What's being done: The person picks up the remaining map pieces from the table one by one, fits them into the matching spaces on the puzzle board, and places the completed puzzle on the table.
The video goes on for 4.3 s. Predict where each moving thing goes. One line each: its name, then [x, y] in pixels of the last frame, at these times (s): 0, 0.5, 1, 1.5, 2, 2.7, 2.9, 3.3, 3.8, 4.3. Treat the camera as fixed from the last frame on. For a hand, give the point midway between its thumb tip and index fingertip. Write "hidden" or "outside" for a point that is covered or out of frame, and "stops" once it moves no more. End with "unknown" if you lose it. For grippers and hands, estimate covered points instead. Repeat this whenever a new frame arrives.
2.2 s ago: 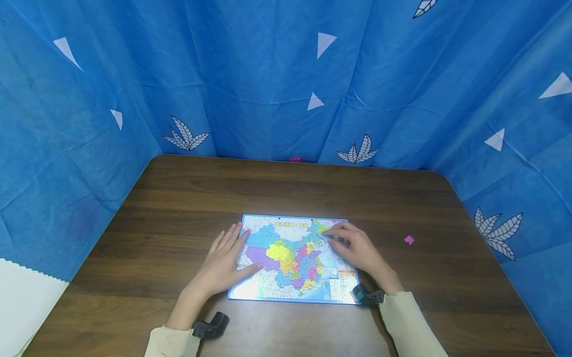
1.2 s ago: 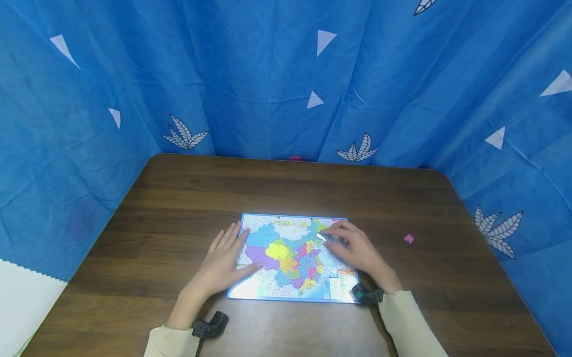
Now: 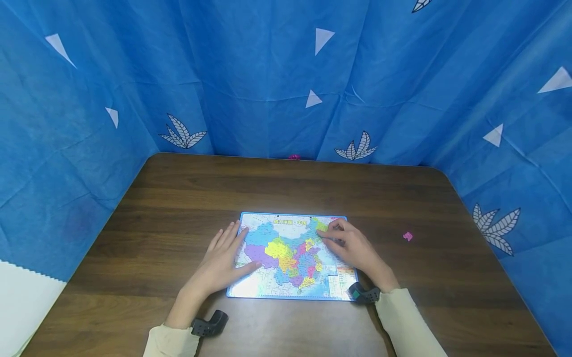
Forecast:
right hand: [322, 241] [321, 241] [321, 240] [322, 240] [323, 239] [324, 239] [324, 239] [323, 239] [324, 239] [334, 236]

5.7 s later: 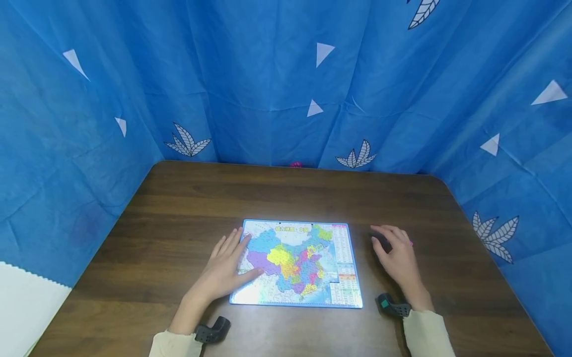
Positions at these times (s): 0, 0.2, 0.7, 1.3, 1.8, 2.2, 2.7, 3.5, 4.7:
small pink map piece: [408, 243] [408, 243] [408, 243] [407, 243] [406, 243] [403, 240] [395, 239] [381, 235] [337, 241]
right hand: [375, 236] [382, 236] [405, 239] [411, 241] [410, 241] [406, 240] [399, 238] [384, 236] [336, 246]

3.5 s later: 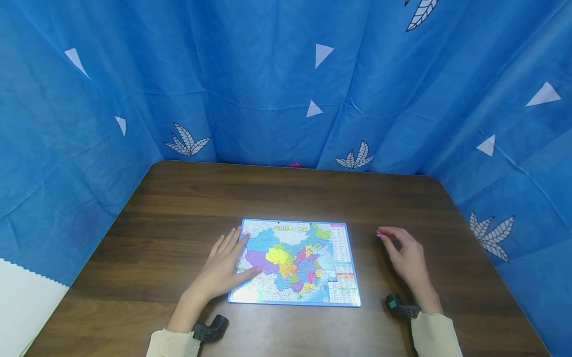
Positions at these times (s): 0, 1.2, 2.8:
small pink map piece: [379, 234] [336, 240] [317, 247]
right hand: [382, 235] [335, 245] [317, 252]

